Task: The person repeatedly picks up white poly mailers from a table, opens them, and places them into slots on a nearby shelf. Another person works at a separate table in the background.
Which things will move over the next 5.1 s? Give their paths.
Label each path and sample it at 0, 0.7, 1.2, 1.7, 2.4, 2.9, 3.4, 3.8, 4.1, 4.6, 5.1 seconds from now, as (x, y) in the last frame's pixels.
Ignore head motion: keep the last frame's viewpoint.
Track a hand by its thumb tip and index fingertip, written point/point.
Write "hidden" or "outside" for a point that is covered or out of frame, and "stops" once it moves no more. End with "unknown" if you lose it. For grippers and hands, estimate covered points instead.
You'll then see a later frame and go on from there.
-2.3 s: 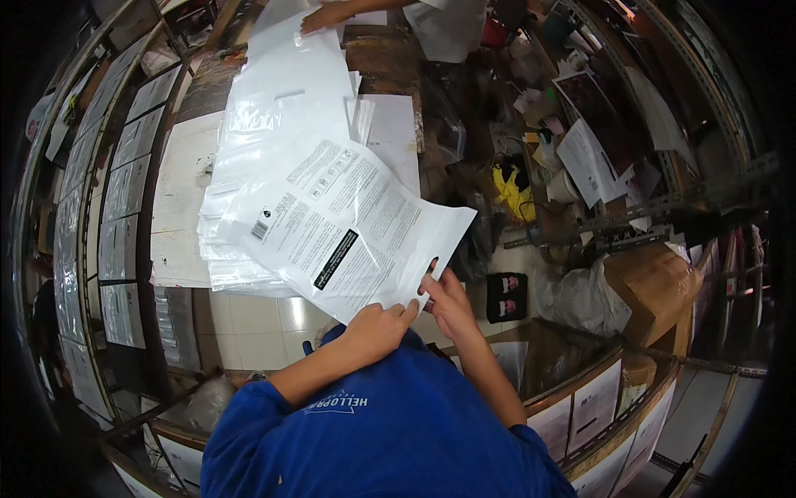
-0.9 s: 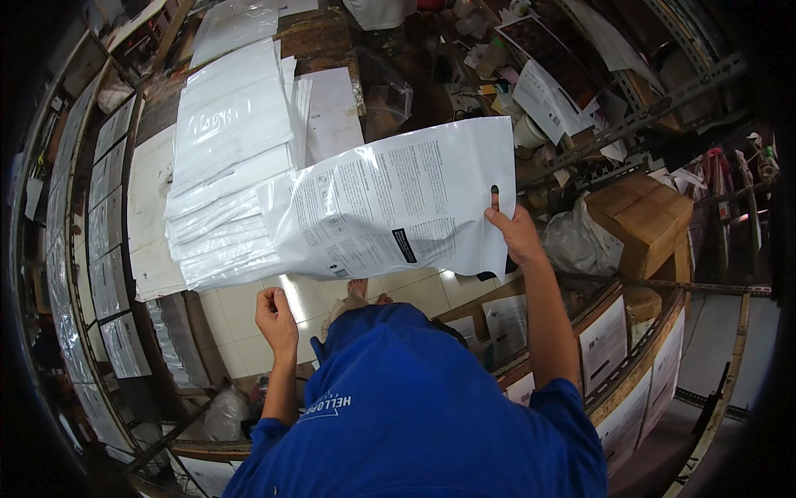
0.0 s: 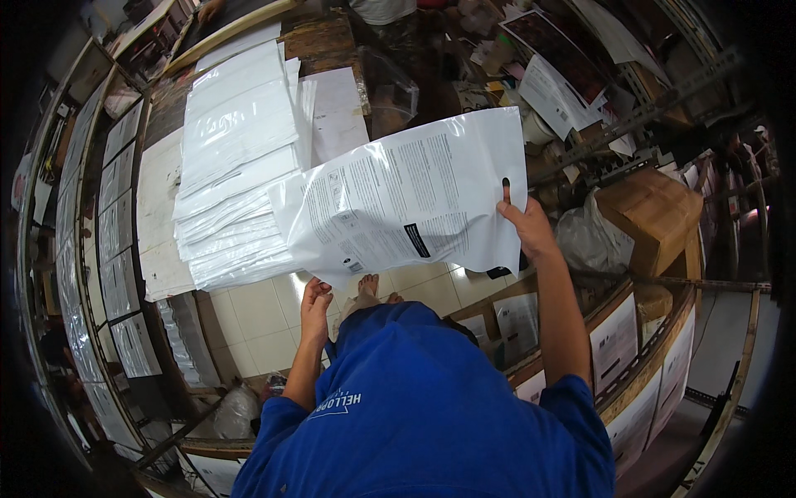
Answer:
white printed poly mailer: (400, 199) (410, 203) (446, 206) (470, 216) (493, 221) (516, 223) (523, 225) (523, 272) (507, 279) (496, 284) (495, 287)
left hand: (326, 296)/(322, 278) (331, 287)/(334, 286) (339, 288)/(343, 287) (353, 287)/(358, 287) (368, 285)/(373, 285) (389, 283)/(394, 282) (366, 279)/(370, 276) (370, 266)/(374, 262) (370, 267)/(372, 262) (322, 242)/(323, 233) (268, 196)/(257, 182)
right hand: (500, 204)/(495, 197) (508, 206)/(504, 197) (534, 200)/(528, 191) (555, 202)/(551, 193) (570, 206)/(567, 196) (587, 213)/(584, 205) (568, 246)/(569, 241) (535, 278)/(542, 267) (518, 285)/(523, 278) (507, 293)/(510, 287) (505, 300)/(508, 294)

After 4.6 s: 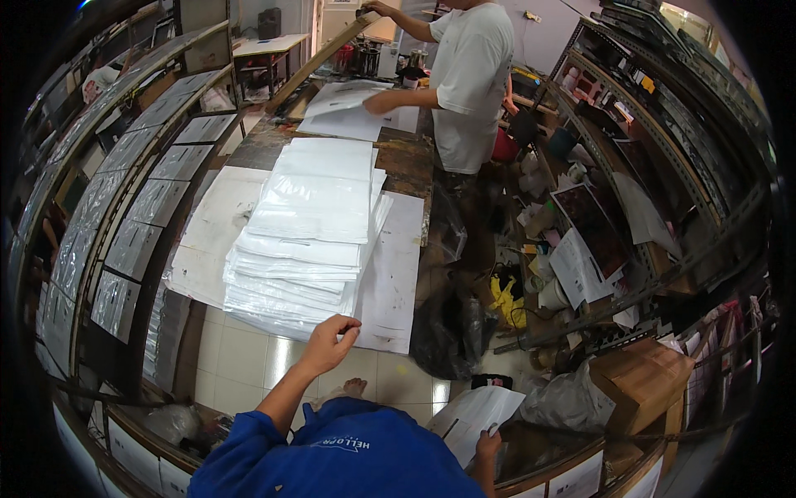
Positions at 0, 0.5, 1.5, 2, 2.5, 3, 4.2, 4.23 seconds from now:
white printed poly mailer: (475, 421) (472, 421) (471, 422) (455, 418) (455, 424) (458, 422) outside outside
white printed poly mailer: (342, 110) (342, 110) (342, 110) (342, 110) (342, 110) (343, 172) hidden hidden
left hand: (356, 331)/(358, 324) (329, 276)/(326, 260) (350, 297)/(354, 276) (351, 287)/(350, 269) (334, 210)/(333, 198) (329, 210)/(328, 210) (310, 225)/(302, 221) (311, 224)/(304, 218)
right hand: (483, 431)/(487, 426) (479, 436)/(483, 431) (470, 442)/(476, 438) (465, 445)/(469, 441) (460, 453)/(464, 450) (463, 449)/(470, 445) outside outside

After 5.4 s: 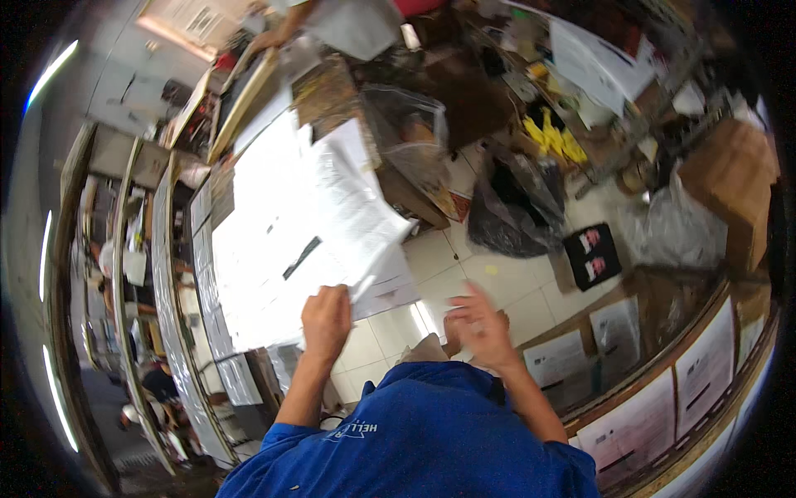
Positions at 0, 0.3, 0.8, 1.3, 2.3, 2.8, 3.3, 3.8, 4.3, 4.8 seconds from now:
white printed poly mailer: (326, 230) (307, 267) (349, 257) (523, 277) (659, 400) (657, 387) (670, 349) (673, 336) (681, 334) (693, 323)
left hand: (346, 296)/(347, 291) (377, 318)/(375, 316) (402, 344)/(403, 330) (381, 305)/(391, 302) (489, 293)/(521, 274) (475, 301)/(499, 283) (476, 291)/(496, 268) (481, 289)/(500, 264) (492, 299)/(511, 272) (506, 297)/(524, 266)
right hand: (468, 321)/(475, 284) (383, 307)/(383, 279) (459, 260)/(466, 246) (614, 298)/(611, 274) unknown

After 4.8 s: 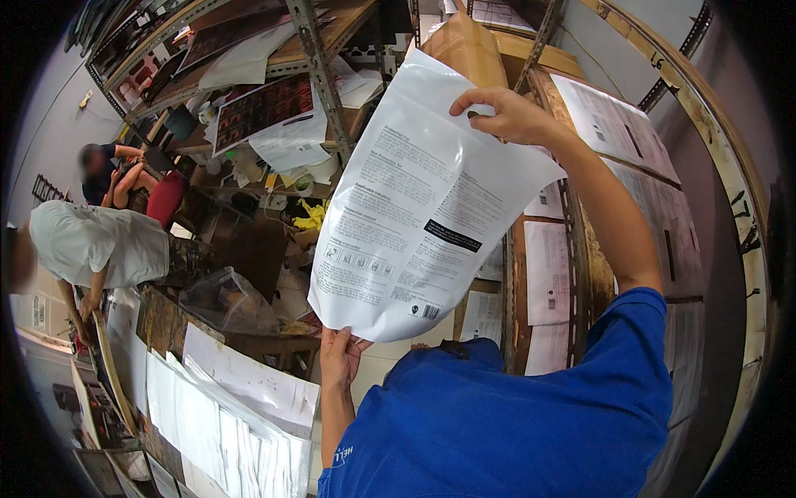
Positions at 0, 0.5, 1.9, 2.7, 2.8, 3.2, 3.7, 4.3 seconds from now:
white printed poly mailer: (423, 203) (423, 193) (423, 191) (421, 193) (424, 194) (428, 194) (441, 198) (449, 203)
left hand: (349, 330)/(340, 306) (351, 322)/(343, 298) (352, 314)/(346, 294) (354, 312)/(347, 291) (354, 311)/(347, 290) (352, 309)/(345, 289) (346, 303)/(338, 282) (343, 302)/(334, 280)
right hand: (480, 124)/(459, 118) (477, 117)/(457, 111) (478, 110)/(460, 104) (482, 111)/(462, 103) (483, 112)/(464, 102) (487, 116)/(464, 103) (492, 120)/(466, 106) (496, 122)/(472, 107)

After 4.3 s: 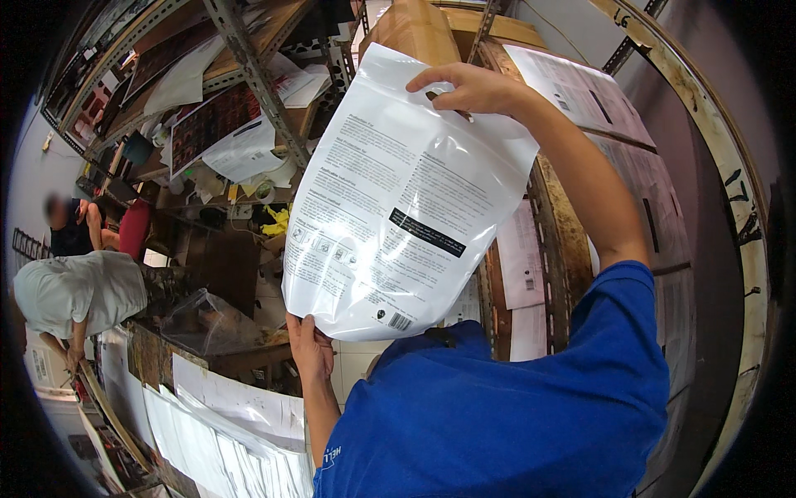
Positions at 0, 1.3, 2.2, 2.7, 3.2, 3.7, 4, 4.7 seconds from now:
white printed poly mailer: (400, 199) (397, 291) (553, 386) (587, 376) (575, 375) (554, 347) (545, 346) (539, 351)
left hand: (309, 315)/(297, 293) (347, 382)/(347, 374) (374, 441)/(375, 440) (374, 441)/(377, 442) (374, 437)/(376, 436) (378, 426)/(380, 425) (372, 416)/(375, 414) (365, 407)/(366, 404)
right hand: (442, 105)/(414, 92) (435, 282)/(431, 267) (611, 356)/(615, 355) (631, 336)/(633, 337) (622, 327)/(627, 325) (514, 375)/(530, 362) (514, 376)/(525, 363) (505, 326)/(518, 314)

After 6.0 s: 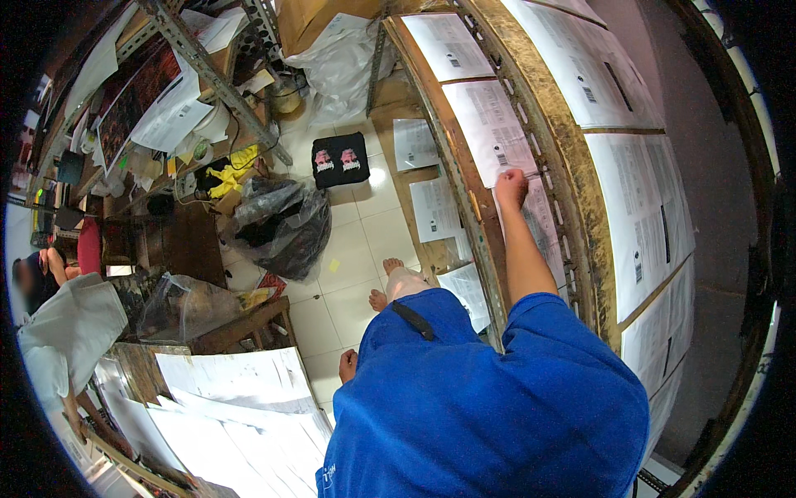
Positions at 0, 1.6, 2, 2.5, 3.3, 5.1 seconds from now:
right hand: (500, 176)/(507, 173) (517, 162)/(510, 167) (513, 158)/(508, 163) (476, 202)/(489, 190) (477, 195)/(492, 182) (492, 283)/(515, 265)

